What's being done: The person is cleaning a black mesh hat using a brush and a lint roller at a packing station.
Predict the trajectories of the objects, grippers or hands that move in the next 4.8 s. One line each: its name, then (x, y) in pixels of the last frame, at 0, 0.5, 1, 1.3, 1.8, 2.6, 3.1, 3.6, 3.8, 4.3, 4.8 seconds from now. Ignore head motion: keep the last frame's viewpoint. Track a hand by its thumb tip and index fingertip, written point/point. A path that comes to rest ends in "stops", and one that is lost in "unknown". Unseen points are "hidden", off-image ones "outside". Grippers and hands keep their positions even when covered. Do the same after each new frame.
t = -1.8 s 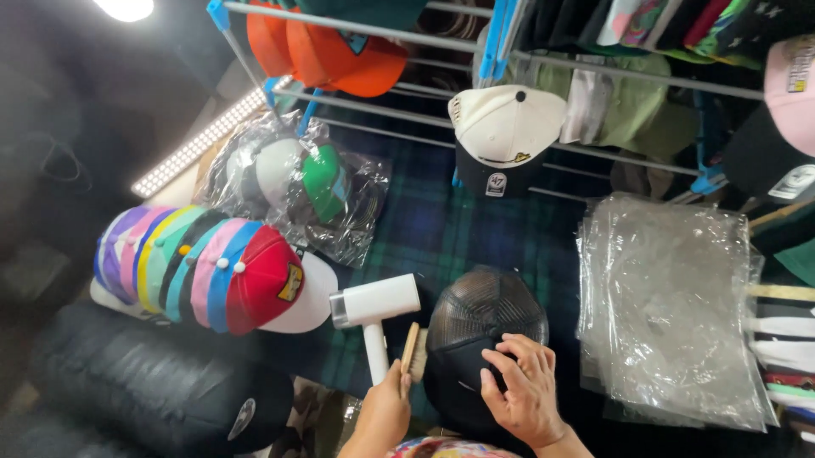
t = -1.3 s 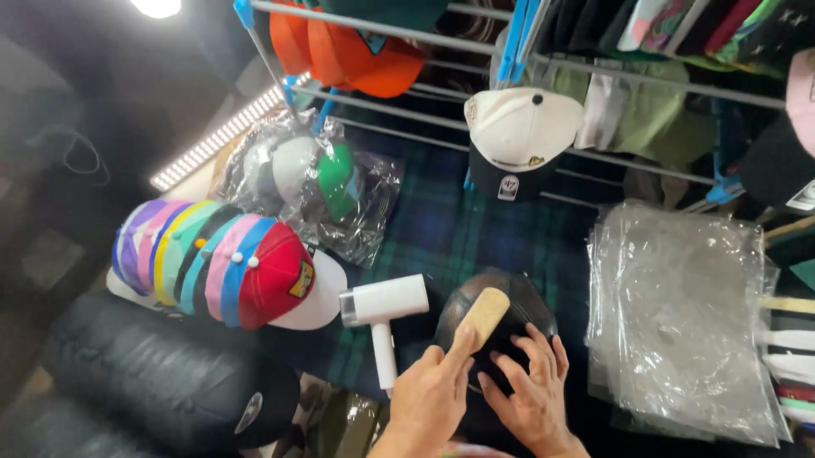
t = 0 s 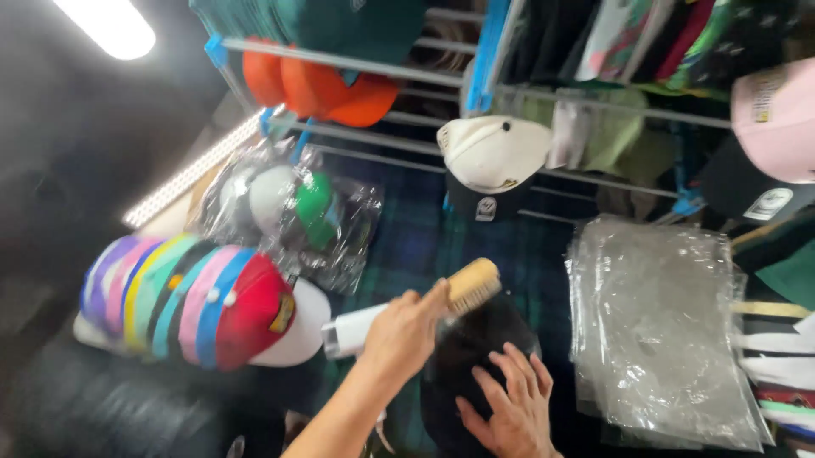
wooden hand brush: (466, 288) (487, 322) (472, 278) (514, 303) (471, 285) (409, 358) (410, 362) (436, 345) (436, 314) (426, 344) (461, 282)
left hand: (430, 309)/(443, 278) (452, 327)/(457, 301) (444, 283)/(443, 289) (485, 291)/(492, 284) (431, 318)/(448, 314) (409, 391)/(402, 360) (411, 403)/(402, 368) (421, 394)/(415, 358) (427, 362)/(431, 327) (414, 387)/(410, 357) (420, 316)/(441, 289)
right hand: (460, 387)/(476, 363) (460, 386)/(477, 361) (460, 386)/(476, 362) (461, 387)/(474, 365) (465, 385)/(478, 363) (478, 368)/(485, 338) (495, 369)/(498, 358) stops

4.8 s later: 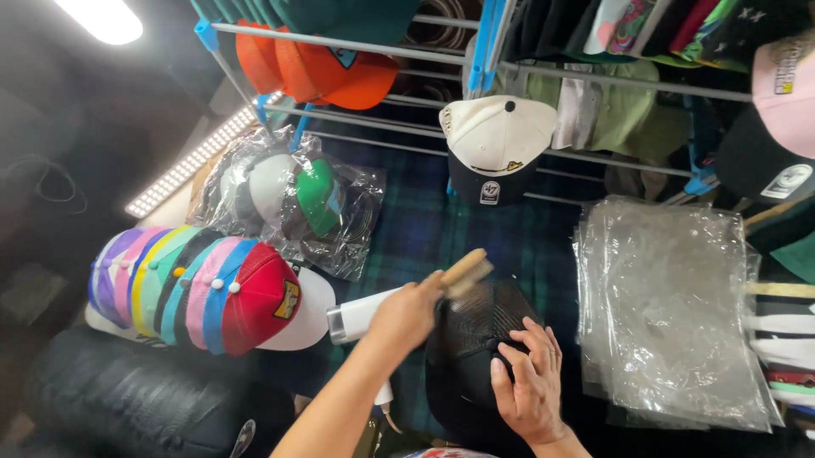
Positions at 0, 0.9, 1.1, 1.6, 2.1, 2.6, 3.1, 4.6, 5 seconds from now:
wooden hand brush: (462, 274) (480, 267) (496, 269) (486, 270) (497, 282) (500, 265) (489, 293) (462, 320) (412, 351)
left hand: (422, 309)/(442, 281) (440, 275)/(451, 277) (461, 274)/(468, 269) (451, 289)/(464, 265) (459, 298)/(468, 276) (460, 271)/(480, 259) (453, 292)/(461, 276) (446, 367)/(444, 336) (412, 393)/(412, 373)
right hand: (498, 362)/(500, 348) (496, 358)/(498, 347) (495, 359)/(498, 347) (496, 358)/(498, 348) (468, 378)/(479, 382) stops

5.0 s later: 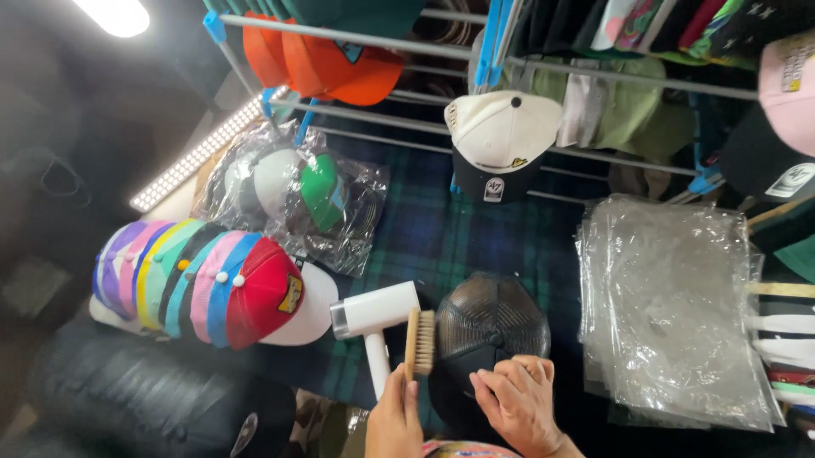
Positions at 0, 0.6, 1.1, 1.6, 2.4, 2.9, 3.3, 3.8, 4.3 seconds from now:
wooden hand brush: (418, 345) (442, 296) (462, 328) (499, 319) (528, 303) (559, 305) (560, 373) (523, 331) (567, 339)
left hand: (417, 386)/(417, 366) (438, 339)/(433, 324) (459, 371)/(448, 355) (436, 368)/(422, 346) (449, 385)/(432, 361) (448, 380)/(430, 351) (441, 381)/(418, 352) (500, 391)/(476, 352) (499, 386)/(477, 351)
right hand: (473, 373)/(482, 375) (472, 371)/(482, 350) (499, 356)/(488, 319) (531, 357)/(528, 336) (549, 336)/(554, 308) (576, 327)/(565, 349) (570, 407)/(560, 404) (547, 383)/(555, 352) (578, 383)/(570, 378)

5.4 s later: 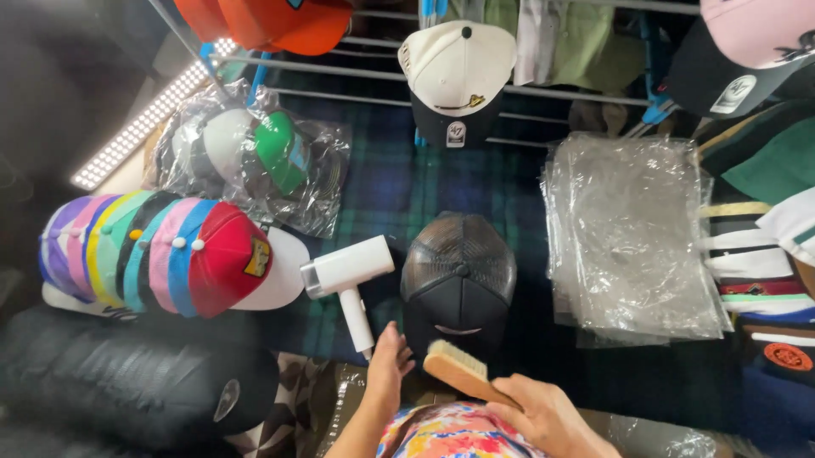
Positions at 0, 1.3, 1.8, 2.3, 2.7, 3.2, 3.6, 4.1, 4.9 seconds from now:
wooden hand brush: (461, 373) (459, 372) (440, 380) (448, 368) (478, 364) (457, 313) (499, 266) (461, 305) (490, 280)
left hand: (385, 330)/(397, 324) (412, 334)/(409, 345) (414, 336)/(397, 353) (413, 334)/(401, 352) (413, 336)/(411, 350) (411, 336)/(408, 353) (411, 337)/(407, 354) (411, 335)/(403, 354) (420, 326)/(406, 305)
right hand: (490, 406)/(495, 396) (500, 391)/(503, 380) (480, 393)/(482, 382) (486, 386)/(487, 377) (515, 390)/(522, 379) (493, 341)/(515, 353) (521, 312)/(533, 323) (510, 321)/(519, 323) (524, 311)/(530, 326)

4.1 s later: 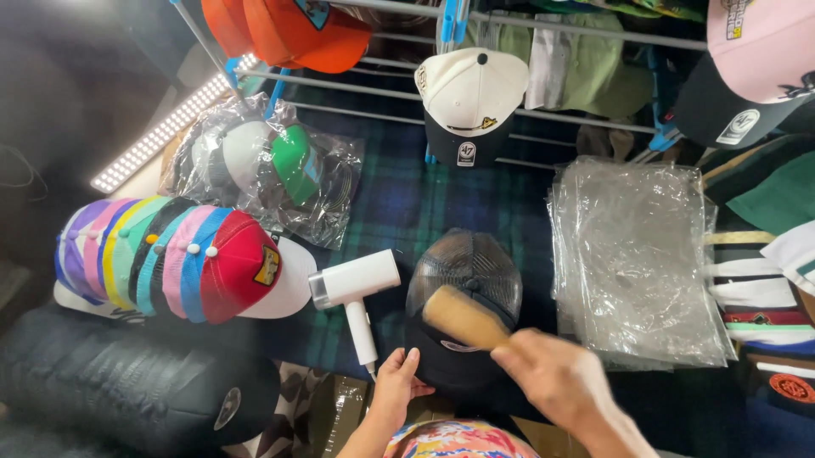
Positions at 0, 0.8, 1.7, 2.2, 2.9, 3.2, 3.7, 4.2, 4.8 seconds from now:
wooden hand brush: (467, 319) (497, 296) (496, 251) (513, 242) (473, 263) (518, 244) (468, 283) (486, 288) (528, 299)
left hand: (416, 348)/(407, 366) (427, 339)/(413, 317) (480, 336)/(477, 307) stops
right hand: (516, 337)/(524, 339) (530, 328)/(535, 343) (522, 283)/(535, 300) (534, 252)/(541, 285) (503, 289)/(517, 300) (531, 268)/(540, 299) (501, 295)/(523, 316) (519, 319)/(526, 346) (547, 332)/(531, 359)

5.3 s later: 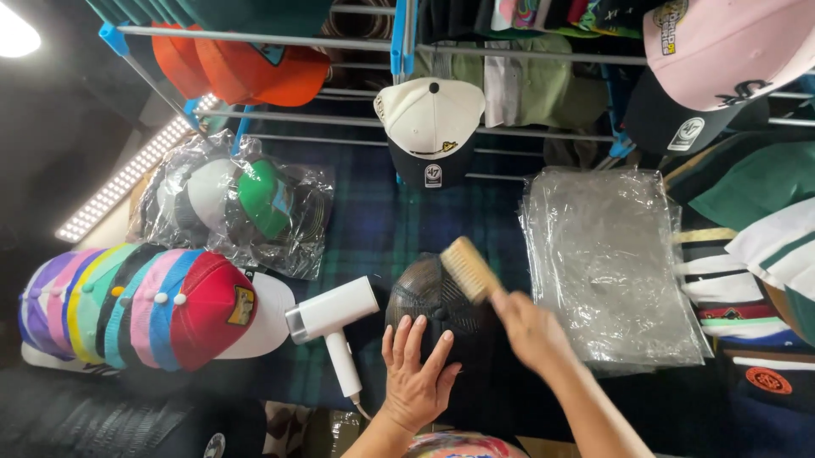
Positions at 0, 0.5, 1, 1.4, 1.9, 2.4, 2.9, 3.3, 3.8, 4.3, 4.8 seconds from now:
wooden hand brush: (474, 272) (512, 347) (438, 283) (458, 267) (459, 270) (440, 260) (376, 331) (388, 313) (390, 302) (395, 272) (397, 260)
left hand: (457, 369)/(452, 337) (457, 368)/(451, 337) (443, 328)/(436, 314) (431, 288)/(426, 267) (428, 282)/(424, 278) (415, 279)/(406, 283) (370, 354)/(377, 370) (378, 356)/(377, 350) (382, 335)/(382, 344) (389, 311)/(379, 307) (381, 284)/(372, 301)
right hand: (497, 304)/(513, 325) (529, 369)/(518, 401) (447, 373)/(449, 353) (441, 372)/(440, 361) stops

